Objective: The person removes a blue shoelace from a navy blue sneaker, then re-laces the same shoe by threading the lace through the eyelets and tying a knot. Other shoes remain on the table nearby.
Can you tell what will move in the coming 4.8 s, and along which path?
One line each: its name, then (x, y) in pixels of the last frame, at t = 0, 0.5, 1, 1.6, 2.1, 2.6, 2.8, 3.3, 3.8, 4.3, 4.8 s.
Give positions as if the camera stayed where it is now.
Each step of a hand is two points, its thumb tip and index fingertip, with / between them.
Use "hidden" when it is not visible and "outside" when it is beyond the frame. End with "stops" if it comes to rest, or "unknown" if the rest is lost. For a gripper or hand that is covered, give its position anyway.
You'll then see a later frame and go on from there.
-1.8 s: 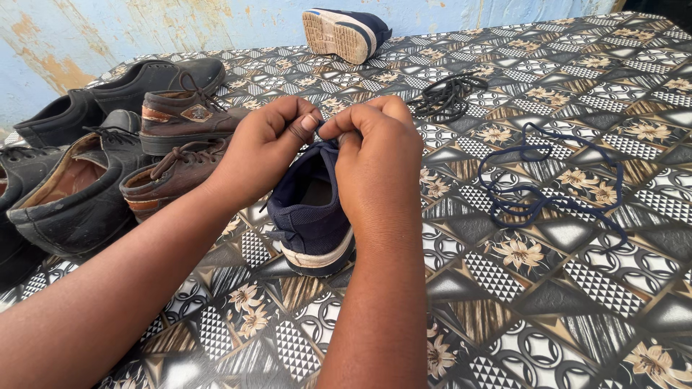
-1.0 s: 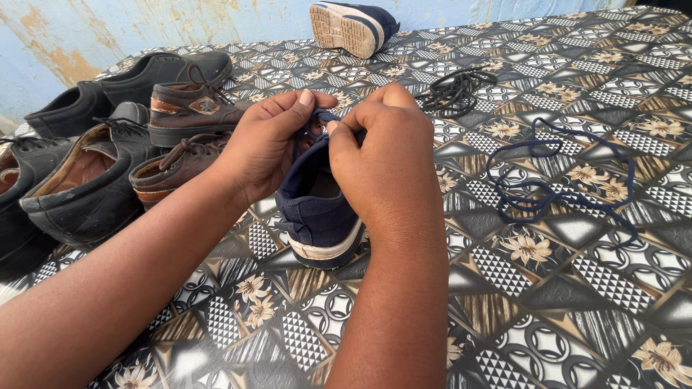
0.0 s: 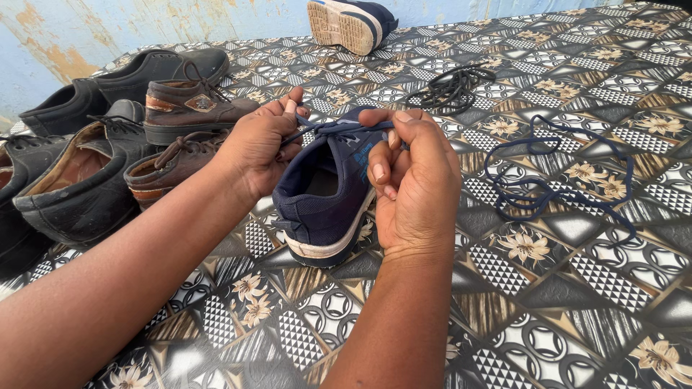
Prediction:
navy blue sneaker: (327, 189) (330, 185) (332, 184) (333, 183) (320, 193) (318, 198) (314, 201) (309, 198) (317, 195) (312, 200) (345, 181)
blue shoelace: (324, 129) (327, 128) (327, 130) (331, 129) (325, 125) (322, 121) (314, 117) (325, 112) (335, 106) (310, 104) (342, 131)
left hand: (297, 110)/(304, 91) (293, 123)/(287, 92) (284, 125)/(275, 95) (275, 102)/(288, 100) (310, 116)/(321, 115) (308, 105)/(317, 108) (228, 37)/(244, 41) (201, 15)/outside (314, 109)/(321, 106) (287, 93)/(305, 91) (261, 83)/(274, 93)
right hand: (405, 121)/(396, 125) (423, 110)/(414, 139) (413, 120)/(413, 148) (506, 121)/(451, 139) (338, 103)/(348, 127) (333, 114)/(342, 136) (319, 133)/(339, 140) (346, 101)/(349, 117) (325, 103)/(375, 99) (339, 108)/(343, 119) (481, 98)/(517, 87)

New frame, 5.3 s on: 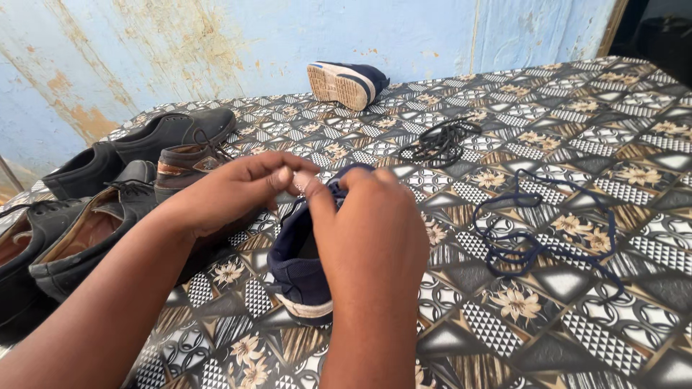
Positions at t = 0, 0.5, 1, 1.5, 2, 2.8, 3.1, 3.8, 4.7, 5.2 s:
navy blue sneaker: (303, 254) (308, 257) (321, 252) (315, 257) (305, 290) (309, 286) (320, 279) (324, 272) (307, 279) (314, 281)
left hand: (293, 181)/(311, 177) (295, 205)/(302, 203) (297, 201)/(297, 200) (312, 193)/(313, 189) (312, 222)/(324, 216) (312, 219)/(306, 189) (311, 218)/(315, 201) (320, 210)/(317, 197) (304, 201)/(313, 201) (304, 189)/(320, 198)
right hand: (323, 180)/(349, 198) (346, 202)/(342, 201) (357, 206)/(351, 213) (346, 190)/(343, 176) (347, 192)/(336, 175) (341, 199)/(341, 200) (381, 178)/(363, 186) (426, 183)/(408, 187) (295, 220)/(315, 200) (309, 216)/(326, 208)

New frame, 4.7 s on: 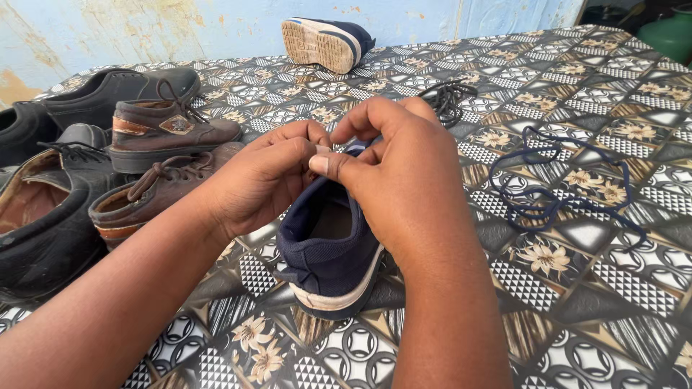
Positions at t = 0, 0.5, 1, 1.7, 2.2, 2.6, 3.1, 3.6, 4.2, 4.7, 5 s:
navy blue sneaker: (330, 236) (337, 239) (343, 236) (339, 230) (341, 233) (342, 228) (346, 221) stops
blue shoelace: (338, 151) (333, 148) (351, 152) (345, 154) (353, 157) (344, 158) (358, 159) stops
left hand: (316, 147)/(325, 148) (316, 132)/(334, 144) (325, 135)/(342, 155) (329, 136)/(339, 158) (331, 136)/(342, 157) (328, 138)/(340, 155) (331, 139)/(342, 155) (333, 142)/(341, 156) (334, 144)/(342, 159) stops
right hand: (313, 165)/(337, 141) (327, 161)/(346, 152) (335, 159)/(361, 150) (353, 160)/(369, 170) (350, 167)/(372, 170) (357, 160)/(375, 162) (395, 170)/(404, 156) (418, 137)/(407, 146) (454, 95)/(438, 111) (461, 75)/(429, 90) (403, 100)/(393, 84)

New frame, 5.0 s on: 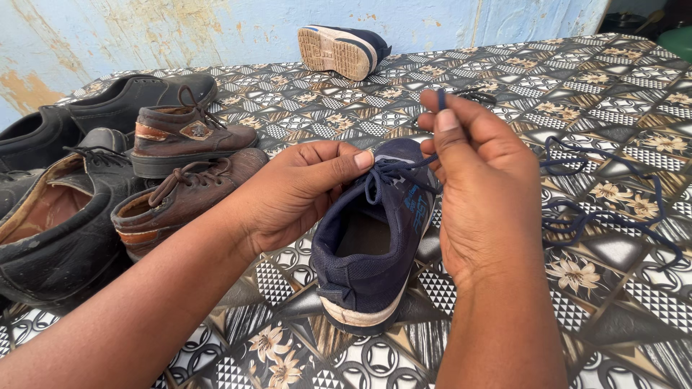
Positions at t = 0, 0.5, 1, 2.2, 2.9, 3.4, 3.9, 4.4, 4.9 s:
blue shoelace: (384, 169) (384, 166) (374, 180) (365, 173) (372, 164) (396, 163) (396, 167) (364, 167) (366, 172)
left hand: (363, 154)/(370, 172) (364, 154)/(368, 168) (362, 159)/(368, 157) (356, 141)/(366, 165) (355, 150)/(367, 167) (361, 166)/(367, 168) (358, 163)/(363, 175) (273, 88)/(265, 136) (309, 121)/(329, 123)
right hand: (439, 112)/(427, 94) (400, 158)/(430, 137) (382, 152)/(377, 146) (374, 170)/(374, 161) (384, 172)/(394, 166) (354, 170)/(383, 134) (374, 179)/(384, 174) (385, 179)/(385, 169) (388, 180)/(387, 166)

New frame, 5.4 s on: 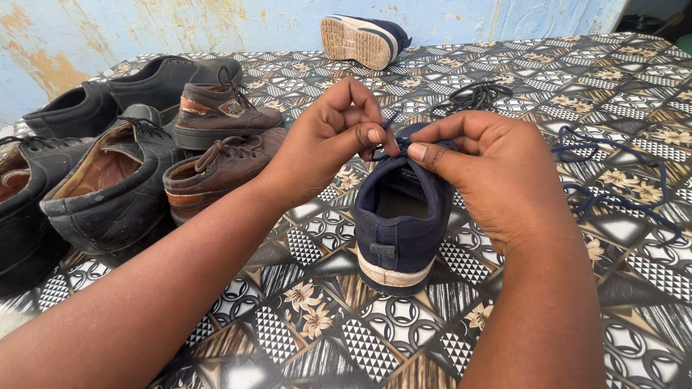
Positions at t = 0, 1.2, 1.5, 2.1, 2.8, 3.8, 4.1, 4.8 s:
left hand: (380, 126)/(374, 117) (396, 155)/(403, 134) (393, 147)/(399, 133) (399, 146)/(401, 136) (382, 117)/(391, 108) (361, 168)/(360, 156) (404, 126)/(418, 118) (395, 136)/(395, 130)

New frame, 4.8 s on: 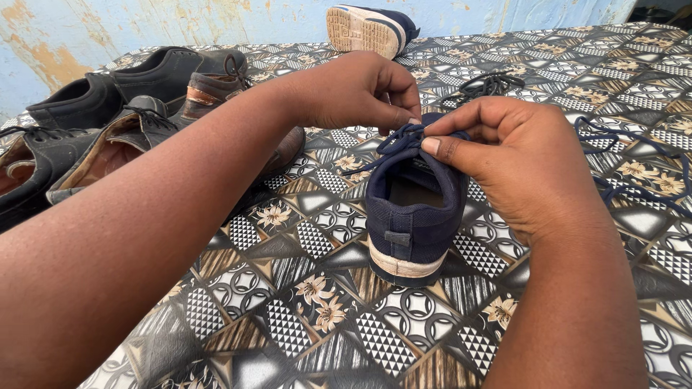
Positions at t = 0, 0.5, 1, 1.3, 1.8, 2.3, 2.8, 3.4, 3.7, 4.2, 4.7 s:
blue shoelace: (409, 134) (411, 139) (408, 136) (409, 134) (409, 134) (414, 128) (418, 134) (423, 144) (417, 139) (420, 138) (422, 132)
left hand: (411, 126)/(410, 121) (395, 147)/(387, 134) (393, 106)/(397, 97) (410, 130)/(425, 125) (405, 124)/(407, 123) (400, 113)/(404, 106) (392, 140)/(400, 134) (369, 151)/(365, 147) (374, 125)/(382, 120) (407, 137)/(409, 138) (412, 122)/(411, 139)
right hand: (428, 145)/(430, 133) (428, 148)/(427, 135) (428, 148)/(429, 134) (428, 146)/(429, 133) (429, 146)/(430, 133) (441, 129)/(441, 109) (455, 131)/(461, 128) (468, 152)/(483, 151) (457, 152)/(480, 156) (431, 143)/(441, 142) (442, 124)/(436, 129)

